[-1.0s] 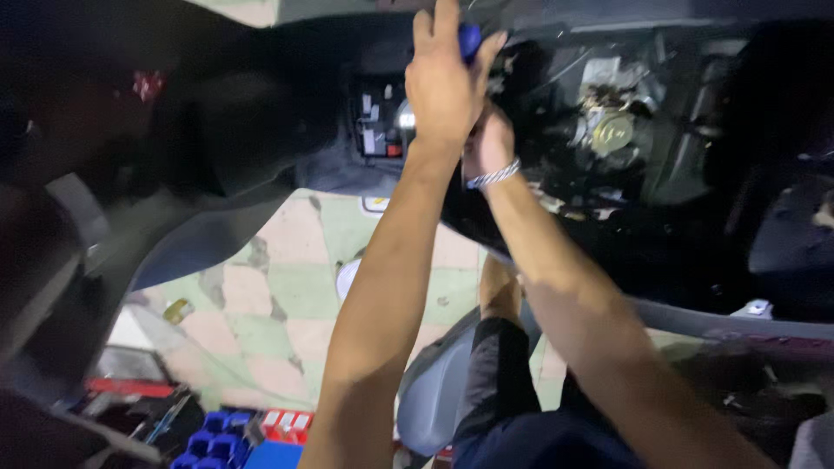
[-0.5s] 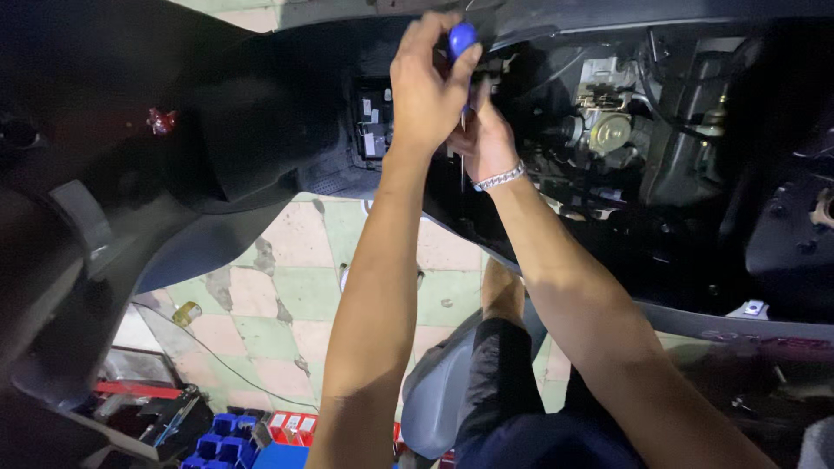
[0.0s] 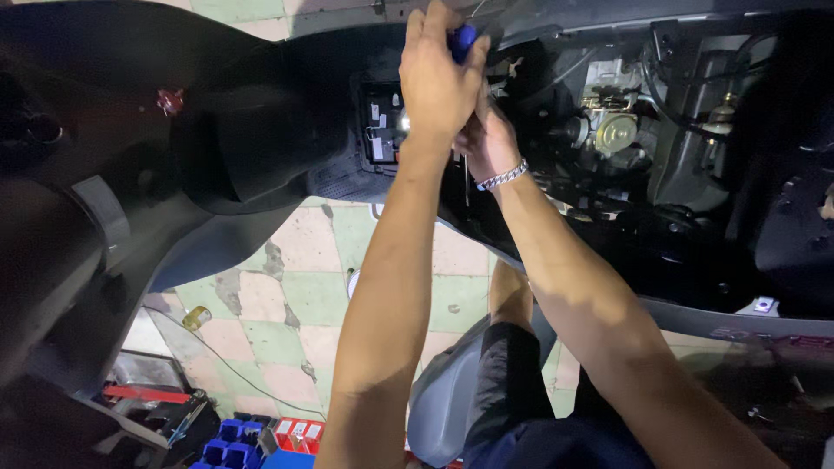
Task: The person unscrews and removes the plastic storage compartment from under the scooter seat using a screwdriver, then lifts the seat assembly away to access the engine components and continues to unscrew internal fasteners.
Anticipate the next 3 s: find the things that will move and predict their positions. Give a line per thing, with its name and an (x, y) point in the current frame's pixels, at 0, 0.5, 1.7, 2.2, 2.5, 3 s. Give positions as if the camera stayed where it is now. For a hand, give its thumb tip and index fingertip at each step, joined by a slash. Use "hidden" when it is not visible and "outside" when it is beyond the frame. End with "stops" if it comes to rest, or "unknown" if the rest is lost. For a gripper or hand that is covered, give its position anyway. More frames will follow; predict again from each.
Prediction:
blue-handled screwdriver: (464, 99) (473, 97) (470, 95) (476, 84) (526, 69) (540, 240)
left hand: (485, 36)/(457, 16) (501, 34)/(470, 7) (501, 37)/(444, 4) (465, 202)/(463, 188) (469, 202)/(469, 194) (455, 179)/(453, 179)
right hand: (479, 92)/(465, 104) (493, 85)/(471, 91) (491, 81)/(467, 93) (497, 62)/(465, 91) (515, 62)/(496, 65) (530, 234)/(525, 212)

